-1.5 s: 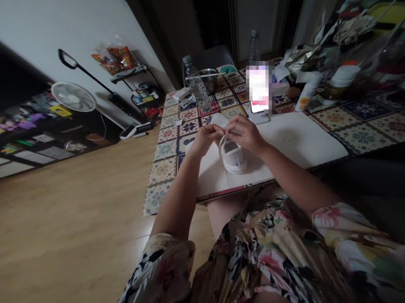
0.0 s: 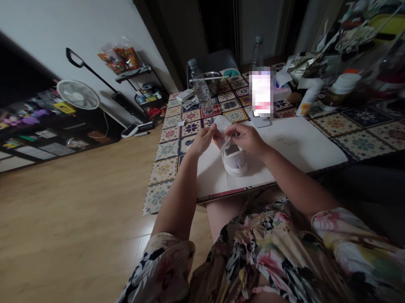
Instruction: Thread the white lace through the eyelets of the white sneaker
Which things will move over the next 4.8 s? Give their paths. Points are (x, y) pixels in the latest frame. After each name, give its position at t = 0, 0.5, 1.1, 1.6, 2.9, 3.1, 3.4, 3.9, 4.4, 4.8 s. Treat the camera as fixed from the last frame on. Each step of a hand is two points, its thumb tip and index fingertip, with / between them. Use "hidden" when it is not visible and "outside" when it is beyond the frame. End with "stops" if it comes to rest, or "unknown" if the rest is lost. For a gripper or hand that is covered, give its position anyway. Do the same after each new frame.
white shoelace: (227, 141) (224, 146) (233, 131) (229, 138) (229, 135) (228, 133) (231, 130) (228, 132) (232, 129) (230, 136)
left hand: (218, 122)/(220, 140) (220, 126)/(223, 143) (231, 144)/(227, 142) (232, 146)/(226, 143) (232, 132)/(227, 131) (235, 136)/(230, 135) (234, 136)/(230, 132) (230, 129)/(225, 131) (218, 120)/(213, 127) (209, 119)/(201, 130)
right hand: (227, 139)/(224, 136) (225, 141)/(225, 144) (230, 132)/(231, 125) (230, 142)/(230, 140) (230, 133)/(229, 134) (235, 127)/(236, 136) (233, 125)/(236, 126) (230, 135)/(231, 130) (244, 116)/(243, 121) (255, 104)/(258, 117)

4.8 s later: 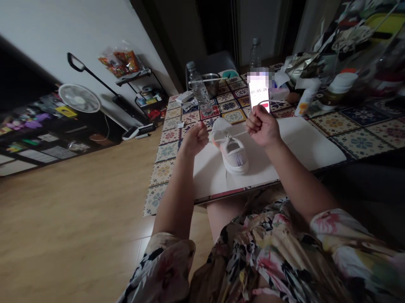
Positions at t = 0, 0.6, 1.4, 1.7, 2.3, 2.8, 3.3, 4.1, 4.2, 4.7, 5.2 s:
left hand: (207, 120)/(199, 131) (217, 134)/(217, 146) (215, 140)/(216, 140) (224, 138)/(223, 136) (229, 137)/(224, 133) (230, 139)/(223, 136) (228, 136)/(225, 135) (228, 134)/(222, 137) (227, 133)/(220, 137) (224, 133)/(219, 135) (229, 147)/(225, 143)
right hand: (252, 104)/(255, 117) (236, 119)/(248, 135) (237, 135)/(238, 139) (232, 128)/(230, 129) (223, 135)/(228, 133) (227, 134)/(228, 131) (227, 134)/(228, 137) (225, 139)/(231, 140) (226, 143)/(232, 142) (229, 139)/(230, 141) (227, 137)/(226, 140)

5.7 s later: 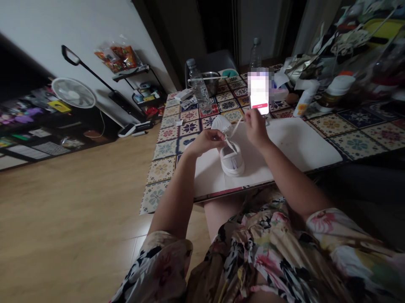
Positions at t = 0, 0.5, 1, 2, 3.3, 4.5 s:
left hand: (227, 147)/(224, 142) (226, 146)/(222, 143) (229, 144)/(224, 142) (228, 139)/(228, 124) (231, 135)/(228, 134) (204, 118)/(198, 128)
right hand: (245, 116)/(242, 121) (232, 137)/(232, 138) (227, 139)/(230, 138) (234, 124)/(234, 127) (229, 127)/(233, 130) (258, 107)/(262, 117)

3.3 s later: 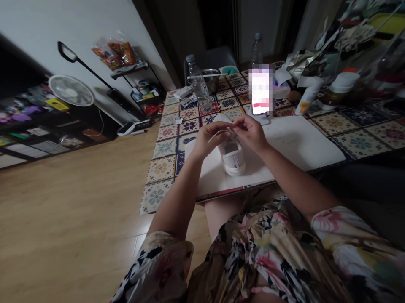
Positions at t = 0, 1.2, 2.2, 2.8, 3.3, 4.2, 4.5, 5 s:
white shoelace: (230, 130) (227, 136) (227, 139) (226, 136) (224, 134) (225, 136) stops
left hand: (232, 134)/(229, 132) (204, 116)/(198, 126) (216, 143)/(214, 144) (224, 136)/(222, 133) (229, 134)/(224, 129) (228, 135)/(224, 131) (227, 133)/(224, 132) (228, 133)/(224, 136)
right hand: (230, 126)/(234, 129) (261, 104)/(264, 116) (236, 138)/(239, 142) (228, 127)/(227, 127) (224, 131)/(229, 131) (225, 134)/(227, 132) (225, 132)/(227, 135) (224, 134)/(226, 136)

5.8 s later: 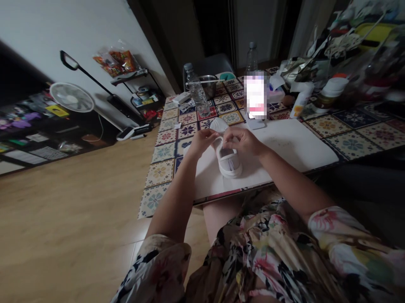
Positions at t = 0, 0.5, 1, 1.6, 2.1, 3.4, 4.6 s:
white shoelace: (220, 140) (221, 143) (220, 145) (223, 140) (220, 140) (226, 131) (224, 137)
left hand: (222, 134)/(217, 137) (219, 143)/(216, 143) (220, 145)/(220, 144) (224, 148)/(222, 144) (215, 135)/(212, 141) (230, 137)/(225, 133) (225, 132)/(224, 130)
right hand: (221, 146)/(225, 145) (227, 144)/(224, 142) (223, 141)/(223, 143) (226, 144)/(225, 142) (226, 133)/(229, 138) (227, 131)/(230, 140) (223, 138)/(225, 135)

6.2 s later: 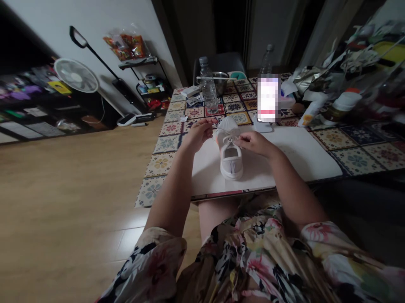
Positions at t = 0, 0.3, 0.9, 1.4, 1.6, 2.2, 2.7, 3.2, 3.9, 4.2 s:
white shoelace: (229, 139) (231, 139) (227, 136) (228, 140) (229, 141) (230, 130) (231, 136) (232, 137) stops
left hand: (215, 122)/(215, 122) (209, 121)/(209, 116) unknown
right hand: (231, 142)/(242, 147) (239, 143)/(243, 146) (279, 123)/(285, 131) (245, 146)/(247, 151) (244, 148)/(246, 151) (237, 123)/(237, 129) (233, 133)/(235, 136) (233, 133)/(235, 132) (232, 141)/(232, 139) (235, 139)/(233, 140)

